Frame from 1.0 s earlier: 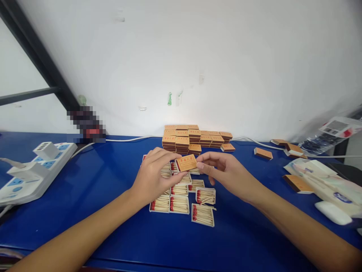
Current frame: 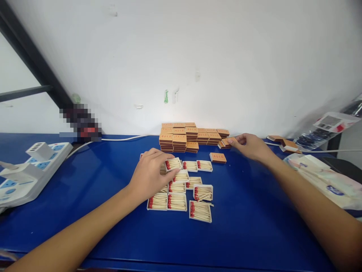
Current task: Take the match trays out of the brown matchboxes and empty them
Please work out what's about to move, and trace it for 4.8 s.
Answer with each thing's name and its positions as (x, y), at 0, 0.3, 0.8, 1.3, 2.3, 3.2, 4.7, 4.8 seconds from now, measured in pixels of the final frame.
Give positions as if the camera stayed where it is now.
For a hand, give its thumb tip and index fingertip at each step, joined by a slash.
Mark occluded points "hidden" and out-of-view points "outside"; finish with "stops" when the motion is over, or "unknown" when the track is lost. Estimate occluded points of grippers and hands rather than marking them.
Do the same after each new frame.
brown matchbox sleeve: (218, 158) (218, 158) (218, 158) (218, 158) (218, 158) (218, 158) (183, 162) (182, 161)
left hand: (177, 169)/(174, 160) (177, 170)/(174, 160) (177, 170)/(174, 161) (176, 170)/(173, 162) (176, 170)/(174, 160) (176, 169)/(174, 160) (182, 169)/(182, 154) (182, 169)/(182, 153)
right hand: (228, 139)/(235, 144) (224, 147)/(232, 146) (224, 145)/(231, 145) (228, 145)/(237, 146) (227, 142)/(226, 138) (229, 143)/(229, 139) (189, 165)/(191, 163) (190, 163)/(191, 162)

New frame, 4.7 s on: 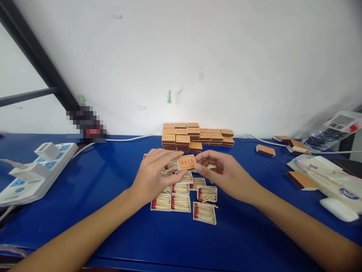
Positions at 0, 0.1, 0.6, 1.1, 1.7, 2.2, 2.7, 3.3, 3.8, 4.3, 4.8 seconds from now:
brown matchbox sleeve: (187, 162) (186, 161) (188, 164) (200, 159) (227, 135) stops
brown matchbox sleeve: (196, 146) (196, 146) (196, 146) (196, 146) (196, 146) (196, 146) (195, 146) (190, 165) (185, 165) (210, 145) (208, 151)
white tray of matches: hidden hidden hidden (182, 164) (176, 160) (174, 163) (172, 165) hidden hidden hidden hidden
white tray of matches: hidden hidden hidden hidden hidden hidden hidden hidden (173, 170) (178, 160) (180, 161)
left hand: (186, 169)/(186, 154) (186, 169)/(186, 153) (187, 170)/(187, 158) (189, 173)/(183, 155) (182, 166)/(174, 156) (178, 170)/(174, 161) (165, 183)/(165, 172) (184, 177)/(183, 156) (187, 174)/(185, 161) (183, 168)/(175, 154) (184, 169)/(174, 158)
right hand: (194, 165)/(195, 163) (195, 163)/(195, 162) (195, 166)/(198, 163) (200, 155)/(202, 163) (229, 134)/(237, 139) (227, 139)/(236, 137) (198, 151)/(201, 146) (198, 171)/(198, 161) (190, 172)/(190, 170) (210, 143)/(219, 147) (209, 153)/(216, 150)

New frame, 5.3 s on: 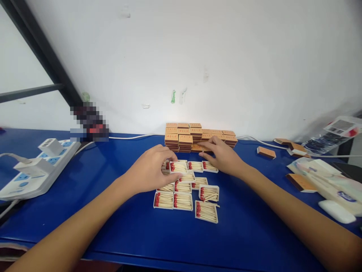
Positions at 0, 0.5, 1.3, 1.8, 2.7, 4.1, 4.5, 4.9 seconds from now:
brown matchbox sleeve: (197, 148) (198, 149) (205, 153) (188, 161) (216, 145) (209, 146) (207, 145) (207, 144)
left hand: (181, 175)/(177, 165) (166, 189)/(164, 181) (180, 183)/(173, 168) (188, 172)/(187, 160) (186, 168)/(177, 156) stops
right hand: (202, 152)/(199, 145) (200, 153)/(200, 148) (208, 160)/(209, 153) (195, 171)/(197, 162) (214, 147)/(223, 152) (210, 151)/(218, 154) (208, 150)/(216, 153) (201, 146)/(215, 149)

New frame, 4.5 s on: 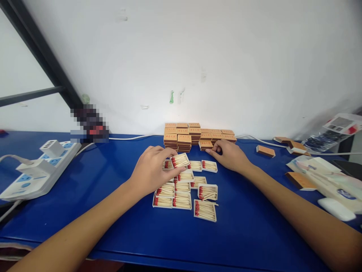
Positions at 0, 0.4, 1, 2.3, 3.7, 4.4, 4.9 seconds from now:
white tray of matches: (180, 161) (180, 160) (179, 159) (191, 171) hidden hidden hidden
white tray of matches: (208, 192) (208, 192) (208, 192) (208, 192) (209, 192) (213, 179) (214, 177)
left hand: (185, 168)/(176, 157) (184, 167)/(176, 155) (184, 167)/(176, 156) (195, 182)/(190, 166) (187, 173)/(186, 165) (188, 174)/(187, 168) (188, 174)/(188, 168)
right hand: (207, 150)/(216, 152) (200, 146)/(214, 149) (201, 148)/(213, 151) (192, 164)/(192, 169) (209, 188)/(219, 194) (214, 176)/(226, 181) (216, 175)/(223, 179)

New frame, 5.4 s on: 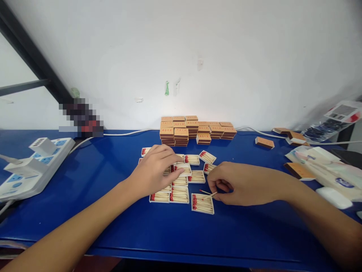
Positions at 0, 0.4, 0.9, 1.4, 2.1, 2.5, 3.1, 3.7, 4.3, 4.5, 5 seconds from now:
loose matchstick: (206, 192) (206, 192) (206, 192) (206, 193) (217, 167) hidden hidden hidden hidden hidden hidden
left hand: (184, 169)/(184, 163) (184, 169)/(184, 163) (185, 169)/(184, 164) (186, 170)/(184, 164) (184, 169)/(184, 160) (183, 167)/(182, 160) (181, 166)/(180, 160) (180, 163)/(179, 160) (179, 163)/(178, 159) (179, 163)/(178, 160) (164, 144)/(160, 133)
right hand: (220, 199)/(223, 199) (218, 197)/(218, 194) (215, 203)/(223, 200) (214, 195)/(219, 198) (219, 171)/(225, 174) (213, 167)/(222, 172) (201, 152)/(203, 150) (186, 141)/(185, 134) (184, 140)/(186, 128) (176, 138)/(189, 128) (176, 131)/(186, 135)

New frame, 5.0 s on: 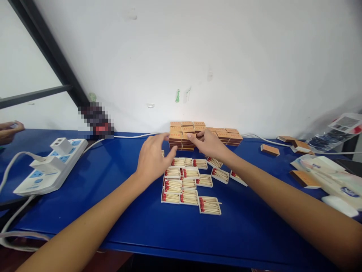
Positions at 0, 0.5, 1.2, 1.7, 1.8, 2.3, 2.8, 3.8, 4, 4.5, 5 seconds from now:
small stack of brown matchboxes: (188, 140) (188, 142) (190, 141) (192, 139) (193, 138) (210, 162) (204, 162) hidden hidden (205, 162) (205, 162)
brown matchbox sleeve: hidden hidden hidden hidden hidden hidden hidden (197, 159) (200, 162) (234, 137) (225, 147)
white tray of matches: hidden hidden hidden hidden hidden hidden hidden hidden (188, 166) (189, 154) (190, 156)
left hand: (175, 147)/(171, 137) (177, 144)/(177, 140) (177, 153)/(175, 138) (179, 155)/(178, 145) (180, 155)/(178, 145) (181, 153)/(180, 145) (188, 160)/(189, 155) (199, 168)/(197, 156) (202, 173)/(200, 155) (196, 163)/(185, 148) (196, 165)/(187, 152)
right hand: (185, 136)/(193, 140) (188, 133)/(192, 143) (191, 133)/(194, 140) (193, 131)/(193, 134) (194, 131)/(193, 134) (207, 149)/(208, 161) (204, 151)/(208, 158) (205, 164)/(207, 161) (207, 162)/(207, 166) (235, 136)/(241, 141) (227, 149)/(233, 149)

